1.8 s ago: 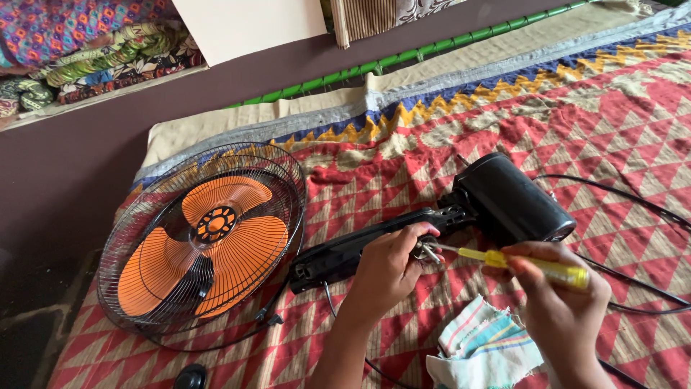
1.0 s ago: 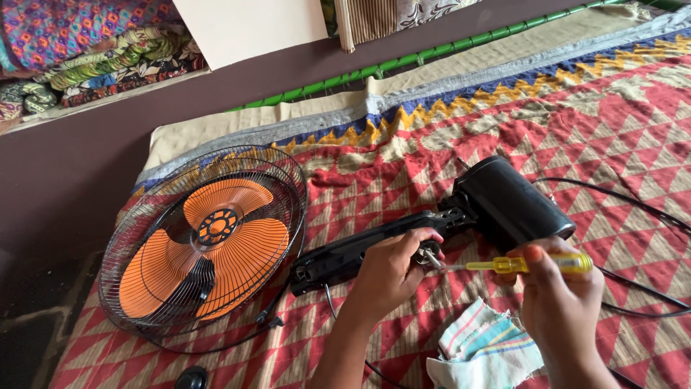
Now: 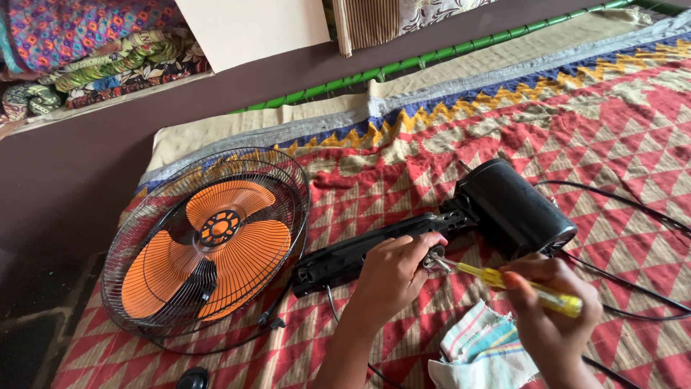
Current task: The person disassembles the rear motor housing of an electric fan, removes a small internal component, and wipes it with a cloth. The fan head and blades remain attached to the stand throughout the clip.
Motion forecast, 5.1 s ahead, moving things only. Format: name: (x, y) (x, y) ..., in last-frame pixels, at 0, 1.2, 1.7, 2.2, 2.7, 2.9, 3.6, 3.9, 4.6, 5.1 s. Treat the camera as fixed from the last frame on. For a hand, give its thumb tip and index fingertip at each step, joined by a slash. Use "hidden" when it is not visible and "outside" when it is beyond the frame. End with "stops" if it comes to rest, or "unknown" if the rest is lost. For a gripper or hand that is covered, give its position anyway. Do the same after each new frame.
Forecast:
yellow-handled screwdriver: (507, 284) (490, 299) (495, 288) (484, 300) (485, 291) (478, 300) (486, 303) (476, 304) (474, 311) (450, 313)
small round metal motor part with shaft: (433, 256) (431, 255) (430, 258) (431, 258) (433, 258) (433, 261) (432, 258) (432, 259) (430, 254) (419, 250)
left hand: (425, 267)/(439, 237) (425, 269)/(438, 234) (421, 266)/(440, 236) (423, 267)/(442, 239) (425, 267)/(443, 240) (429, 270)/(445, 242) (426, 269)/(441, 240) (427, 268)/(440, 239) (440, 274)/(424, 236) (437, 257)/(419, 225)
right hand: (516, 271)/(515, 271) (478, 286)/(496, 285) (475, 295)/(487, 272) (466, 303)/(478, 286) (470, 296)/(481, 279) (467, 303)/(477, 290) (467, 306)/(480, 291) (463, 306)/(477, 294) (455, 314)/(474, 305) (437, 327)/(462, 318)

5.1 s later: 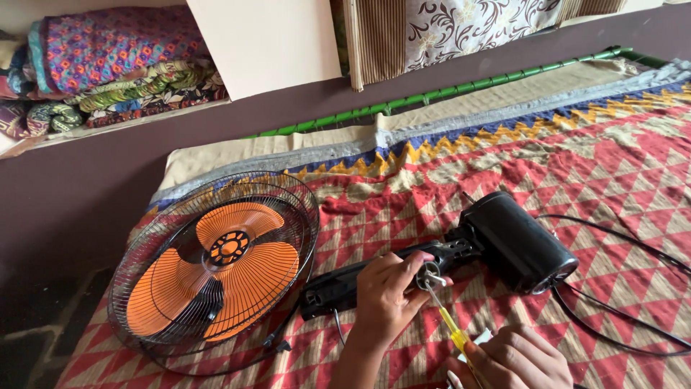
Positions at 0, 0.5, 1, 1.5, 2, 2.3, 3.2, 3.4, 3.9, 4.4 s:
yellow-handled screwdriver: (459, 339) (491, 333) (487, 335) (505, 311) (513, 307) (520, 316) (480, 324) (466, 318) (478, 328) (477, 329)
small round metal motor part with shaft: (428, 277) (419, 281) (430, 285) (427, 281) (433, 278) (441, 286) (437, 311) (436, 308) (431, 288) (429, 282)
left hand: (445, 284)/(429, 252) (433, 291)/(436, 262) (437, 296)/(440, 258) (433, 278)/(428, 258) (434, 286)/(434, 254) (454, 302)/(447, 267) (449, 328)/(454, 297) (447, 321)/(454, 290) (438, 307)/(437, 271) (441, 293)/(427, 255)
right hand: (446, 353)/(472, 344) (496, 346)/(501, 330) (484, 341)/(501, 326) (525, 301)/(511, 306) (527, 301)/(516, 301) (541, 304)/(530, 301) (506, 307)/(510, 293) (492, 313)/(494, 301) (487, 318)/(486, 308) (477, 321)/(474, 311)

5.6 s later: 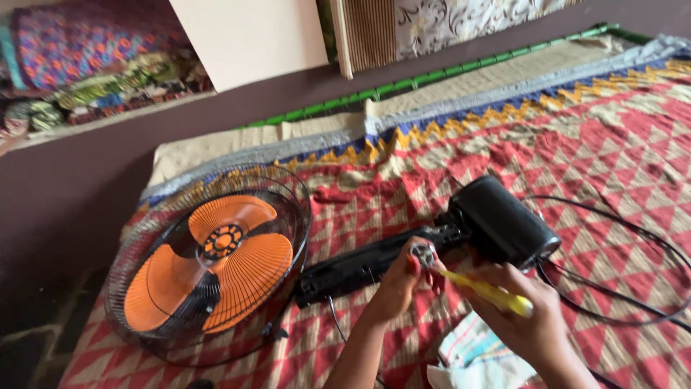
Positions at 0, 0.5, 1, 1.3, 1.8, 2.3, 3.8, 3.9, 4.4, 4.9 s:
yellow-handled screwdriver: (479, 287) (464, 282) (452, 293) (446, 292) (464, 276) (461, 278) (501, 292) (515, 301) (574, 340) (574, 340)
small round metal motor part with shaft: (423, 255) (406, 273) (402, 271) (406, 271) (413, 271) (410, 267) (418, 272) (423, 274) (426, 276) (437, 272)
white and teal striped cloth: (477, 356) (477, 356) (477, 356) (477, 356) (477, 356) (477, 356) (477, 356) (477, 356) (491, 366) (474, 359)
left hand: (410, 259)/(431, 257) (385, 257)/(413, 279) (380, 251)/(409, 275) (392, 253)/(411, 278) (401, 253)/(413, 277) (400, 252)/(410, 275) (415, 256)/(415, 275) (420, 257)/(421, 278) (418, 254)/(429, 282) (429, 258)/(443, 277)
right hand: (468, 301)/(474, 278) (465, 290)/(465, 284) (444, 307)/(449, 290) (438, 307)/(447, 291) (458, 282)/(457, 278) (453, 297)/(453, 280) (510, 299)/(488, 273) (512, 312)/(490, 294) (499, 342)/(502, 331) (484, 326)/(477, 316)

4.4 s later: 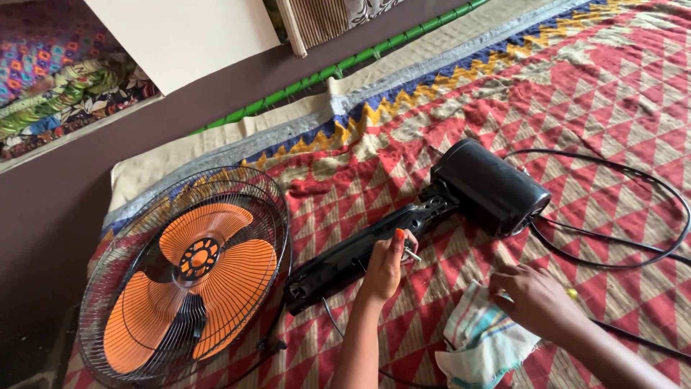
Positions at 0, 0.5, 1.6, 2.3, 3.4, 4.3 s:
yellow-handled screwdriver: (570, 293) (570, 293) (433, 277) (457, 255) (446, 237) (447, 257)
small round metal motor part with shaft: (407, 251) (417, 245) (404, 243) (409, 243) (406, 237) (412, 235)
white and teal striped cloth: (484, 337) (467, 335) (433, 333) (433, 314) (432, 292) (432, 284)
left hand: (394, 229)/(411, 255) (407, 232)/(424, 248) (395, 233)/(412, 245) (399, 230)/(419, 236) (411, 243)/(415, 229) (405, 232)/(416, 224)
right hand: (488, 301)/(490, 289) (472, 289)/(464, 280) (425, 283)/(428, 271) (434, 258)/(431, 253) (442, 245)/(437, 230) (450, 270)/(427, 244)

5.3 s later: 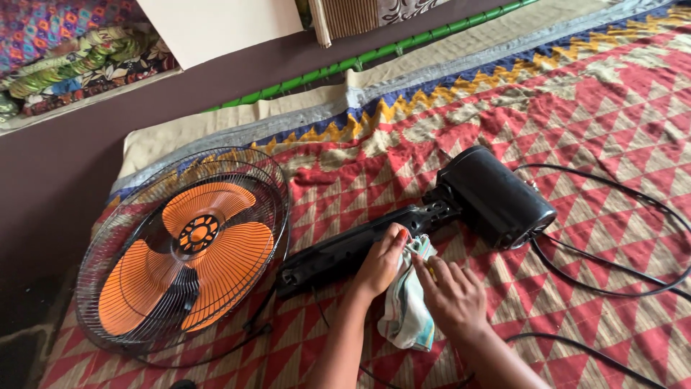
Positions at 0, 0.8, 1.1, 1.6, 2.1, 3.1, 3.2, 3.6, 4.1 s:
yellow-handled screwdriver: (431, 272) (430, 287) (431, 268) (423, 272) (428, 292) (422, 273) (422, 272) (425, 272) (419, 281)
small round metal motor part with shaft: (407, 245) (406, 247) (404, 245) (404, 248) (402, 256) (394, 249) (393, 248) (398, 251) (397, 256)
right hand: (433, 273)/(414, 252) (423, 270)/(412, 263) (436, 279)/(416, 256) (418, 278)/(411, 262) (426, 285)/(412, 282) (422, 280)/(408, 266) (422, 279)/(409, 265) (417, 285)/(407, 266) (412, 284)/(409, 276)

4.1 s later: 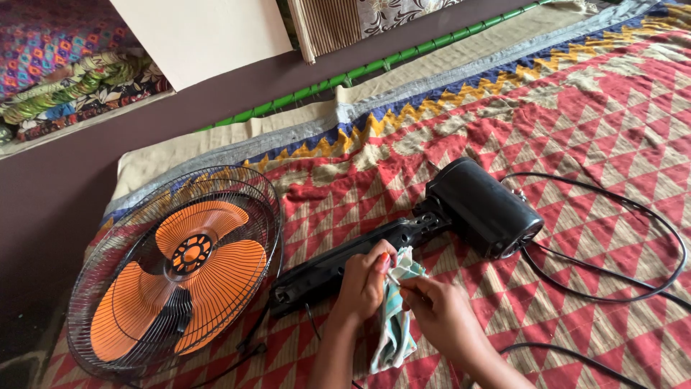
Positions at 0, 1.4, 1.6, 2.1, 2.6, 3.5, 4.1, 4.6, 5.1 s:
yellow-handled screwdriver: (411, 292) (422, 306) (427, 303) (436, 299) (431, 285) (408, 278) (414, 282) (419, 286) (414, 270)
small round metal motor part with shaft: (389, 268) (391, 261) (384, 261) (390, 261) (383, 253) hidden hidden (392, 256) (393, 258)
white and teal striped cloth: (395, 313) (400, 310) (407, 310) (414, 307) (416, 305) (407, 305) (405, 307) (408, 300) (410, 287)
left hand: (384, 251)/(391, 262) (381, 239)/(398, 261) (372, 235)/(397, 256) (379, 251)/(400, 263) (371, 234)/(387, 256) (391, 235)/(389, 271) (391, 236)/(394, 250) (373, 236)/(403, 259) (398, 239)/(397, 253)
right hand: (405, 295)/(402, 287) (416, 290)/(404, 291) (426, 292)/(413, 293) (436, 286)/(424, 289) (421, 281)/(422, 265) (412, 290)/(406, 279) (414, 290)/(414, 278) (421, 281)/(416, 278) (422, 287)/(415, 270)

